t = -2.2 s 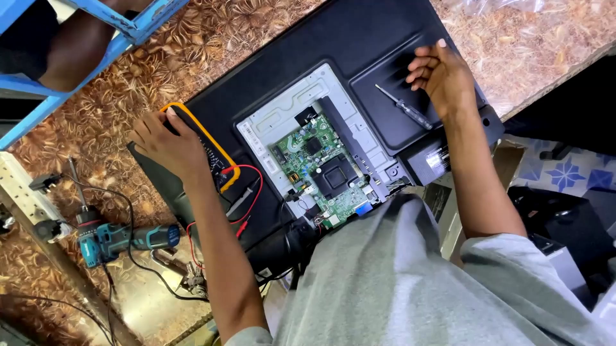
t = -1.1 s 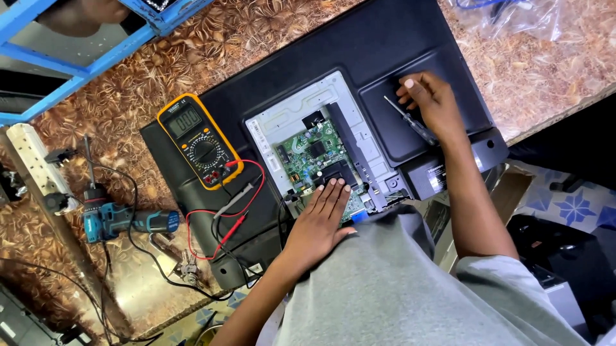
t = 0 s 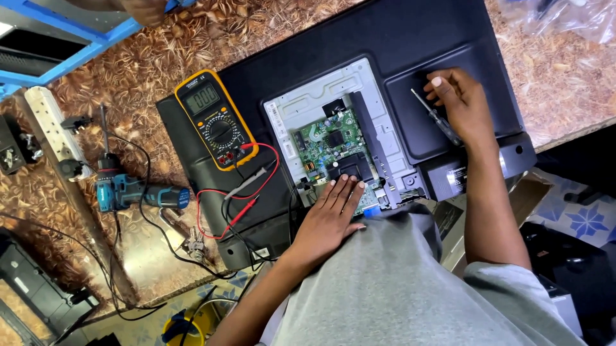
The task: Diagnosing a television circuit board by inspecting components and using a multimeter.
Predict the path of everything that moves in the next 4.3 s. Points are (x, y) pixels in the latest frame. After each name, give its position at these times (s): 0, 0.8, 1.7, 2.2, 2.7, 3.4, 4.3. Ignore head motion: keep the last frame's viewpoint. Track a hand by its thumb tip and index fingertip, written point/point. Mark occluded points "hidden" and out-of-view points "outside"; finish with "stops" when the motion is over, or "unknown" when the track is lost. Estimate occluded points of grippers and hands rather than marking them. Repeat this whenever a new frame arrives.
left hand: (365, 226)/(363, 186) (369, 224)/(360, 184) (369, 220)/(361, 179) (359, 208)/(361, 179) (357, 208)/(361, 178) (355, 205)/(359, 178) (336, 168)/(345, 191)

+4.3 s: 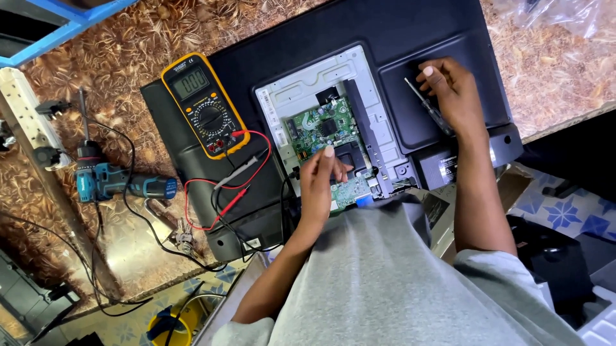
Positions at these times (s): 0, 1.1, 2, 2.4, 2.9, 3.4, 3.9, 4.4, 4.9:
left hand: (329, 152)/(338, 176) (355, 150)/(358, 174) (354, 150)/(357, 174) (355, 151)/(358, 173) (345, 138)/(354, 167) (348, 135)/(352, 166) (344, 135)/(349, 168) stops

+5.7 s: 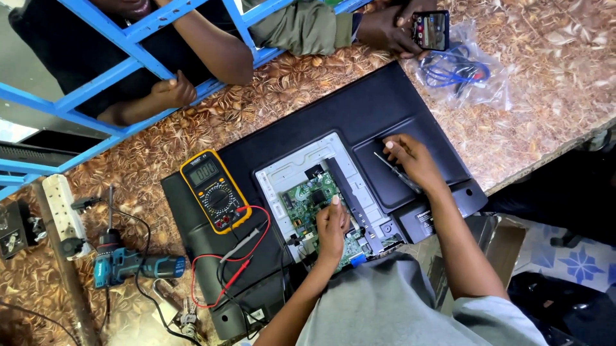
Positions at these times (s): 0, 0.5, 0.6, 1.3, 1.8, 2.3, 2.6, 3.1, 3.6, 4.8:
left hand: (333, 199)/(338, 229) (336, 202)/(340, 226) (336, 202)/(339, 226) (342, 199)/(346, 229) (338, 199)/(344, 228) (330, 201)/(338, 229) (334, 199)/(342, 228) (335, 199)/(344, 227) (342, 214)/(346, 243) (356, 257)/(344, 229)
right hand: (389, 144)/(385, 142) (590, 189)/(545, 155) (467, 234)/(432, 223) (414, 136)/(408, 140) (410, 136)/(401, 143) (407, 139)/(401, 145) (409, 141)/(411, 128) (407, 138)/(401, 146) (409, 139)/(403, 144) (407, 141)/(400, 150)

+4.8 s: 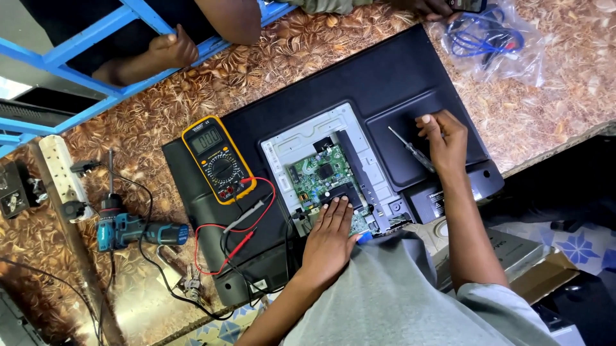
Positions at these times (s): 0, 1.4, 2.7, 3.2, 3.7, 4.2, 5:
left hand: (362, 235)/(351, 205) (356, 229)/(345, 205) (354, 231)/(337, 202) (353, 233)/(344, 206) (354, 222)/(345, 203) (346, 208)/(333, 216) (346, 206)/(326, 214)

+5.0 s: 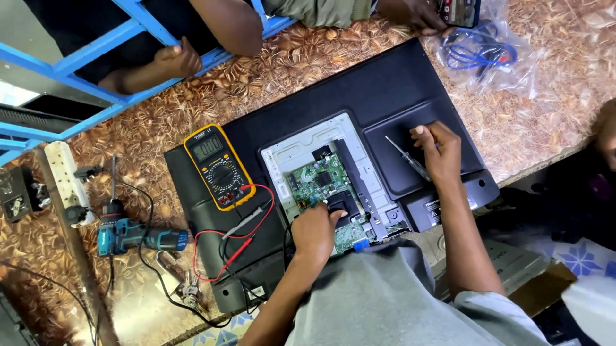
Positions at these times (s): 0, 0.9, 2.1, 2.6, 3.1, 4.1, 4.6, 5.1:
left hand: (344, 213)/(324, 221) (324, 240)/(321, 202) (335, 239)/(333, 200) (315, 281)/(317, 251) (300, 239)/(305, 240) (321, 233)/(322, 227) (359, 236)/(339, 205) (355, 234)/(339, 197)
right hand: (421, 124)/(412, 133) (421, 126)/(412, 134) (419, 122)/(409, 131) (421, 123)/(411, 133) (409, 130)/(405, 136) stops

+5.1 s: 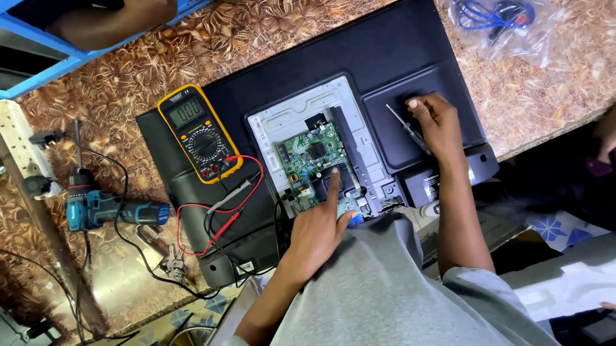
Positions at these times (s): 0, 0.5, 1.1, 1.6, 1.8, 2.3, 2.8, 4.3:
left hand: (352, 214)/(335, 173) (346, 208)/(341, 195) (341, 217)/(334, 186) (340, 206)/(332, 178) (345, 203)/(329, 175) (328, 202)/(317, 184) (341, 215)/(338, 187) (324, 229)/(335, 192)

